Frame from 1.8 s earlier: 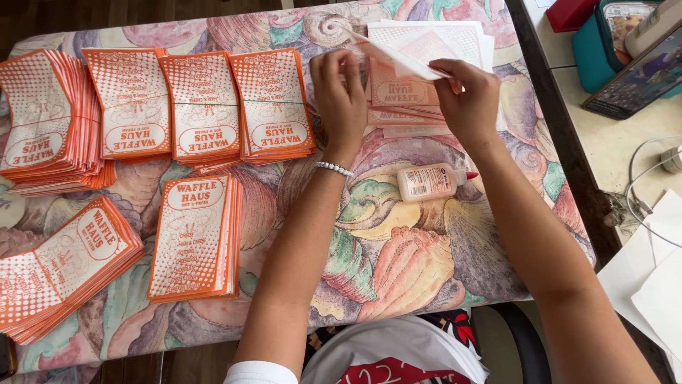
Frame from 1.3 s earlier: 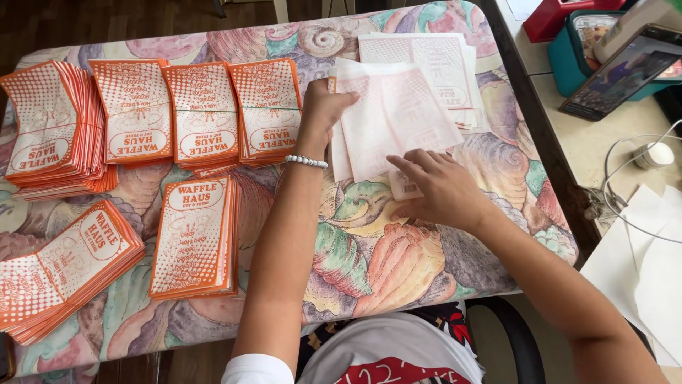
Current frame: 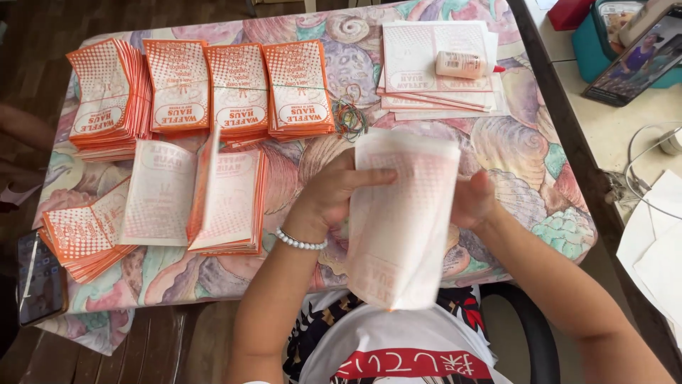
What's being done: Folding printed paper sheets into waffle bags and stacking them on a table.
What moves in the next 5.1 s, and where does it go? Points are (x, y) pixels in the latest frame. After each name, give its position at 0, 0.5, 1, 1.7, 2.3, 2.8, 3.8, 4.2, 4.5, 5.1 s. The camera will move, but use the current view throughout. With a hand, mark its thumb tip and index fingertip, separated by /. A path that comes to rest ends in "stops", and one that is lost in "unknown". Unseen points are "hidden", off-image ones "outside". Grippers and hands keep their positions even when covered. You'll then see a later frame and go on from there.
bunch of orange-printed paper sheets: (403, 217) (401, 201) (401, 167) (393, 142) (385, 136) stops
left hand: (400, 182)/(403, 160) (365, 163)/(361, 145) (351, 158)/(340, 140) (330, 147)/(327, 134) (317, 152)/(321, 143) (312, 153)/(320, 142) (315, 155)/(317, 143) (314, 156)/(319, 151) (314, 156)/(319, 148) (313, 156)/(319, 145)
right hand: (490, 177)/(400, 161) (457, 197)/(430, 140) (430, 163)/(460, 101) (421, 142)/(463, 85) (417, 143)/(452, 91) (421, 141)/(455, 92) (418, 142)/(447, 98) (417, 142)/(443, 101) (414, 141)/(443, 97) (420, 138)/(434, 114)

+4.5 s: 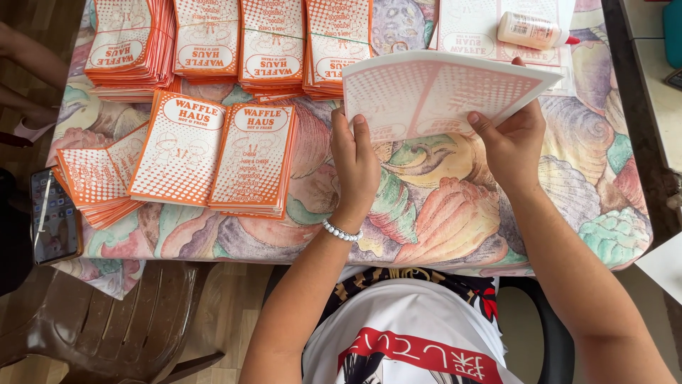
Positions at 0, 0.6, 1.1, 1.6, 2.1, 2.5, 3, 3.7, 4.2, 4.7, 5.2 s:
bunch of orange-printed paper sheets: (437, 96) (437, 100) (429, 96) (421, 101) (424, 103) (425, 98) (426, 97) (424, 92) (417, 125) (428, 202) (429, 199)
left hand: (356, 118)/(361, 110) (354, 118)/(361, 106) (354, 117)/(361, 110) (357, 117)/(360, 110) (367, 107)/(376, 97) (353, 99)/(362, 88) (360, 100)/(359, 88) (365, 103)/(366, 95) (368, 130)/(374, 140) (355, 160)/(350, 136) (355, 157)/(363, 156)
right hand: (470, 113)/(515, 64) (473, 111)/(497, 84) (472, 87)/(527, 33) (428, 45)/(420, 57) (425, 78)/(446, 25) (436, 114)/(463, 77) (441, 116)/(458, 101) (469, 80)/(559, 15) (429, 76)/(433, 84) (412, 144)/(408, 137) (408, 145)/(404, 138)

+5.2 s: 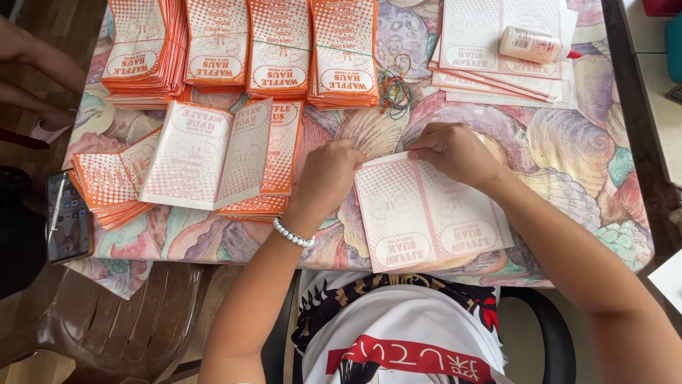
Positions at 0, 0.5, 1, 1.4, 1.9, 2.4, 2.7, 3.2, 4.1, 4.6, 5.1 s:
left hand: (358, 165)/(367, 163) (357, 164)/(365, 165) (363, 171)/(368, 175) (363, 171)/(362, 179) (362, 175)/(360, 182) (357, 174)/(356, 178) (349, 175)/(351, 173) (380, 184)/(394, 163) (385, 187)/(405, 161) (416, 177)/(423, 155) (418, 181)/(429, 155)
right hand: (411, 153)/(407, 147) (424, 156)/(425, 162) (424, 162)/(423, 170) (415, 168)/(409, 167) (414, 167)/(412, 165) (417, 169)/(400, 164) (417, 171)/(399, 164) (414, 168)/(419, 169) (439, 160)/(446, 166) (452, 159)/(459, 162) (468, 158)/(477, 165)

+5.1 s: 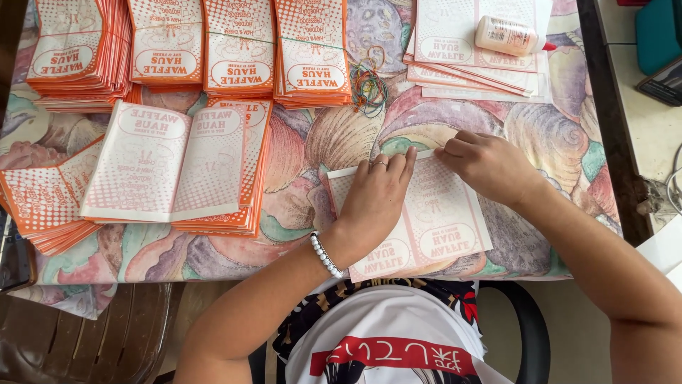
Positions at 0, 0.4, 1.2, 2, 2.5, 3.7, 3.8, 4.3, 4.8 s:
left hand: (395, 183)/(407, 155) (395, 184)/(408, 154) (397, 181)/(412, 151) (415, 148)/(414, 151) (404, 151)/(400, 148) (355, 188)/(359, 158) (356, 187)/(359, 157) stops
right hand: (446, 157)/(455, 164) (446, 158)/(457, 165) (492, 149)/(468, 140) (486, 158)/(463, 150) (474, 140)/(459, 121) (361, 154)/(347, 134) (362, 153)/(346, 131) (363, 156)/(343, 131) (374, 162)/(347, 136)

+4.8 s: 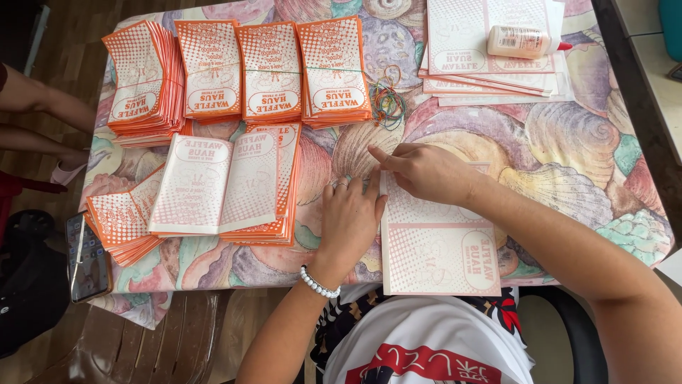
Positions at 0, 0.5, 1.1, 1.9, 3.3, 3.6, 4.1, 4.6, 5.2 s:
left hand: (386, 195)/(378, 168) (386, 197)/(377, 169) (387, 197)/(377, 169) (399, 197)/(395, 167) (426, 197)/(430, 165) (426, 197)/(431, 166) (426, 197)/(431, 166) (427, 196)/(433, 165) (427, 197)/(436, 163)
right hand: (398, 172)/(371, 150) (405, 173)/(405, 173) (407, 172)/(409, 173) (434, 172)/(434, 171) (474, 175)/(481, 180) (477, 175)/(485, 182) (473, 175)/(456, 168) (494, 180)/(490, 171) (486, 180)/(469, 164)

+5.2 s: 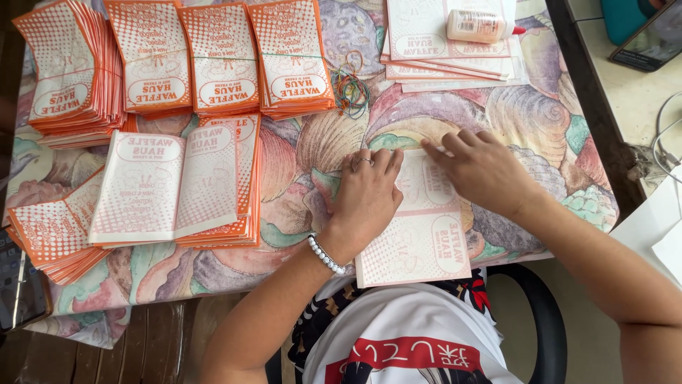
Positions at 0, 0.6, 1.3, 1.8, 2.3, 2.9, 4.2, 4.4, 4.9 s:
bunch of orange-printed paper sheets: (410, 217) (411, 216) (411, 215) (410, 215) (419, 220) (432, 194) (388, 175) (394, 175) (361, 193)
left hand: (393, 185)/(400, 150) (395, 187)/(400, 153) (397, 190)/(407, 152) (397, 188)/(404, 152) (383, 163)/(386, 156) (364, 201)/(365, 185) (334, 197)/(324, 173) (350, 208)/(331, 173) (325, 189)/(299, 152)
right hand: (449, 164)/(432, 150) (445, 160)/(437, 146) (443, 158)/(448, 163) (458, 160)/(458, 160) (450, 173)/(460, 127) (445, 175)/(464, 157) (386, 178)/(390, 94) (398, 181)/(413, 105) (397, 179)/(403, 170)

